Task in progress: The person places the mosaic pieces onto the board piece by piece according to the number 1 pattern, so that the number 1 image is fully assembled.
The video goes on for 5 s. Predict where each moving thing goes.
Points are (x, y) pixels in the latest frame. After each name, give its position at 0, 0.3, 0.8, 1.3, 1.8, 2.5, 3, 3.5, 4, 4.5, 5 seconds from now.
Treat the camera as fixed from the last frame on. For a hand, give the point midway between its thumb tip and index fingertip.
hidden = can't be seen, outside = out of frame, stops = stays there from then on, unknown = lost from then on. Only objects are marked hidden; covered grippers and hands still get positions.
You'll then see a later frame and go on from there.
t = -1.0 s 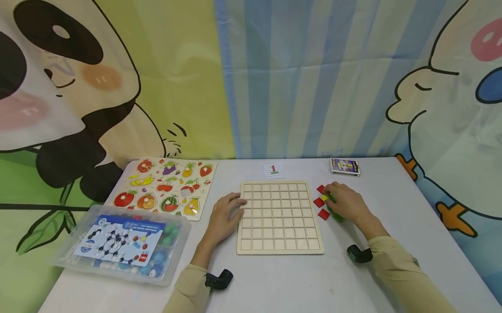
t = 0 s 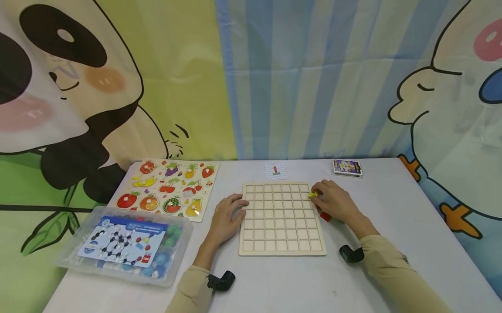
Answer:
yellow triangular mosaic tile: (313, 195) (295, 195) (276, 195) (267, 198) stops
red square mosaic tile: (321, 190) (321, 190) (321, 190) (321, 190) (321, 190) (321, 190) (321, 190) (320, 189) (319, 188) (310, 185) (290, 189)
left hand: (244, 208) (244, 209) (244, 209) (244, 209) (245, 209) (244, 207) (245, 195) (246, 199) stops
right hand: (311, 197) (293, 195) (274, 197) (265, 199) (264, 198) (279, 194) (316, 187) (319, 191) (319, 190) (309, 186) (288, 191)

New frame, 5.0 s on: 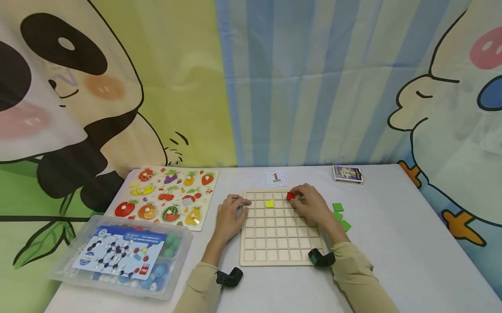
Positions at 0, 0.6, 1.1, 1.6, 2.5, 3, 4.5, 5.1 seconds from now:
red square mosaic tile: (291, 196) (280, 202) stops
red square mosaic tile: (323, 211) (323, 211) (323, 211) (323, 211) (322, 212) (323, 212) (296, 204) (283, 210)
right hand: (289, 197) (279, 202) (278, 204) (283, 204) (322, 210) (322, 212) (293, 206) (281, 212)

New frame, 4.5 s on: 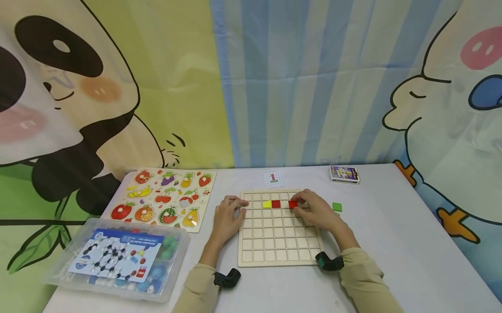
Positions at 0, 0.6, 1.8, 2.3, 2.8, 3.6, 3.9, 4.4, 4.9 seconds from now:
red square mosaic tile: (293, 204) (280, 210) (277, 212) stops
red square mosaic tile: (326, 223) (326, 223) (326, 223) (326, 223) (326, 223) (324, 222) (323, 222) (320, 216) (303, 214)
right hand: (291, 206) (278, 212) (276, 213) (292, 207) (309, 210) (320, 225) (319, 224) (317, 218) (299, 218)

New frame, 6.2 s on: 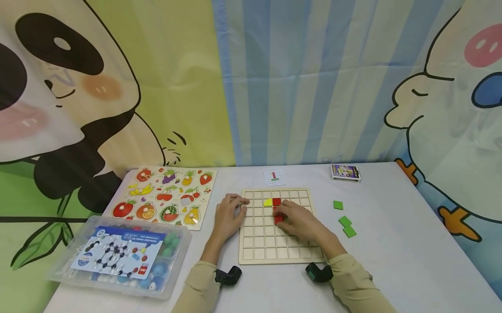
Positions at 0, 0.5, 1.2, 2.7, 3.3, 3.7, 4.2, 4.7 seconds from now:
green square mosaic tile: (338, 205) (338, 205) (338, 205) (338, 205) (337, 203) (325, 202) (310, 203) (300, 208)
right hand: (274, 222) (274, 222) (284, 214) (336, 206) (335, 203) (323, 203) (308, 205) (296, 209)

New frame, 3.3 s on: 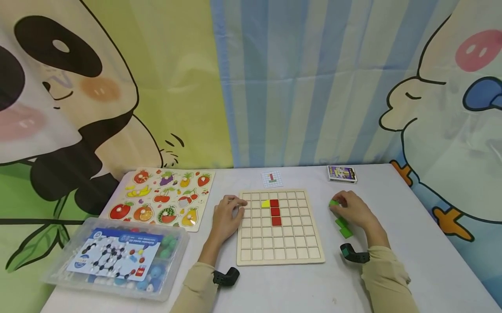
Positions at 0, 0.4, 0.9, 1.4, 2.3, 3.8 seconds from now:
green square mosaic tile: (333, 203) (322, 203) (307, 204) (297, 208) (274, 221) (267, 230)
right hand: (331, 204) (320, 203) (305, 206) (293, 210) (270, 224) (310, 213)

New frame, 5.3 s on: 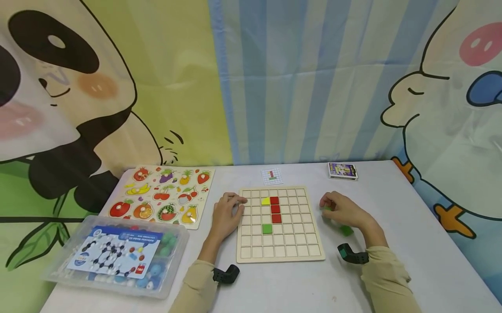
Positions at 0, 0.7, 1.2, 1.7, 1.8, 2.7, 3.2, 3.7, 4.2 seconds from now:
green square mosaic tile: (327, 208) (298, 215) (284, 221) (283, 227) (284, 227) (278, 228) stops
right hand: (322, 211) (296, 215) (280, 224) (282, 229) (282, 230) (277, 230) stops

